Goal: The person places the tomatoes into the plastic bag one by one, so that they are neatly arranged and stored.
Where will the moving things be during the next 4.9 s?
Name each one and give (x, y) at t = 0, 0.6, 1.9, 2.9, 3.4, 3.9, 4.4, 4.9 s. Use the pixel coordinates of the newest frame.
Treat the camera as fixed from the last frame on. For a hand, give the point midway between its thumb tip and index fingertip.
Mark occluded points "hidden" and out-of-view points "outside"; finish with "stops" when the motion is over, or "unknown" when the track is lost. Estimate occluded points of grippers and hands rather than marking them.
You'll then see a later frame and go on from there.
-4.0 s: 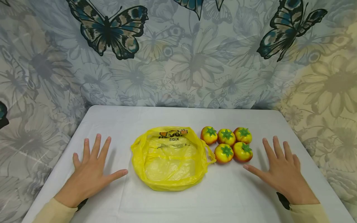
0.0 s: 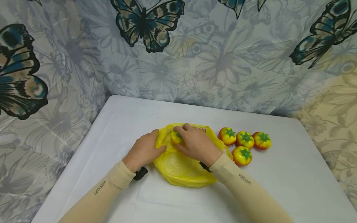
yellow-red tomato: (242, 156) (242, 156) (242, 156) (243, 155) (246, 152) (234, 138) (212, 135) (201, 137)
right hand: (179, 138) (178, 139) (243, 150) (246, 156) (249, 153) (236, 139) (215, 135) (203, 137)

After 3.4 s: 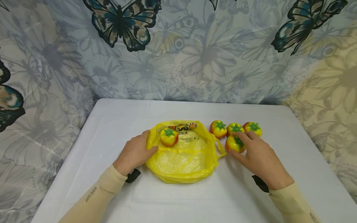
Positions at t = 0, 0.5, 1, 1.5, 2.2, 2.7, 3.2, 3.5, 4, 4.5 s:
yellow-red tomato: (235, 144) (221, 131) (200, 130) (190, 133) (187, 136) stops
right hand: (237, 144) (223, 132) (202, 130) (191, 133) (187, 135) (187, 137) (193, 134) (215, 128) (254, 125) (256, 128)

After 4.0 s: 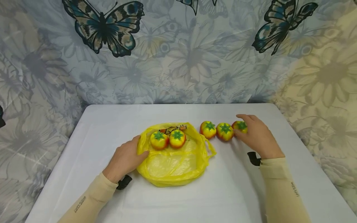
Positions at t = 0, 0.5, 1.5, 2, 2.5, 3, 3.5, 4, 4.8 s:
yellow-red tomato: (240, 129) (240, 129) (243, 127) (245, 127) (243, 126) (233, 128) (212, 129) (183, 139) (157, 157)
right hand: (240, 124) (243, 127) (246, 126) (248, 125) (246, 124) (235, 126) (213, 127) (184, 140) (159, 158)

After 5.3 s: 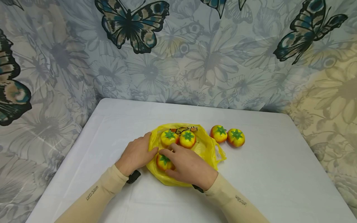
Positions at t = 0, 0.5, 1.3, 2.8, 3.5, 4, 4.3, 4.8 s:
yellow-red tomato: (236, 138) (236, 138) (236, 138) (236, 135) (242, 134) (239, 131) (231, 133) (213, 141)
right hand: (167, 162) (166, 163) (181, 153) (238, 135) (244, 132) (239, 130) (232, 132) (215, 141)

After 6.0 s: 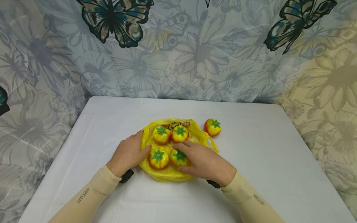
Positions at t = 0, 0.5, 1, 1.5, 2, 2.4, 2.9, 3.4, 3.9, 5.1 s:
right hand: (180, 159) (180, 162) (181, 162) (181, 160) (206, 131) (216, 121) (214, 123) stops

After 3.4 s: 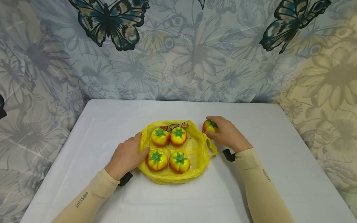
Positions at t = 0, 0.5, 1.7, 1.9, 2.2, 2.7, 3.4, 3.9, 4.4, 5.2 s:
yellow-red tomato: (210, 128) (211, 128) (210, 125) (207, 127) (202, 130) (195, 136) (193, 140) (193, 142) (192, 144) hidden
right hand: (211, 125) (212, 126) (210, 125) (207, 126) (202, 130) (193, 136) (192, 140) (193, 142) (192, 145) unknown

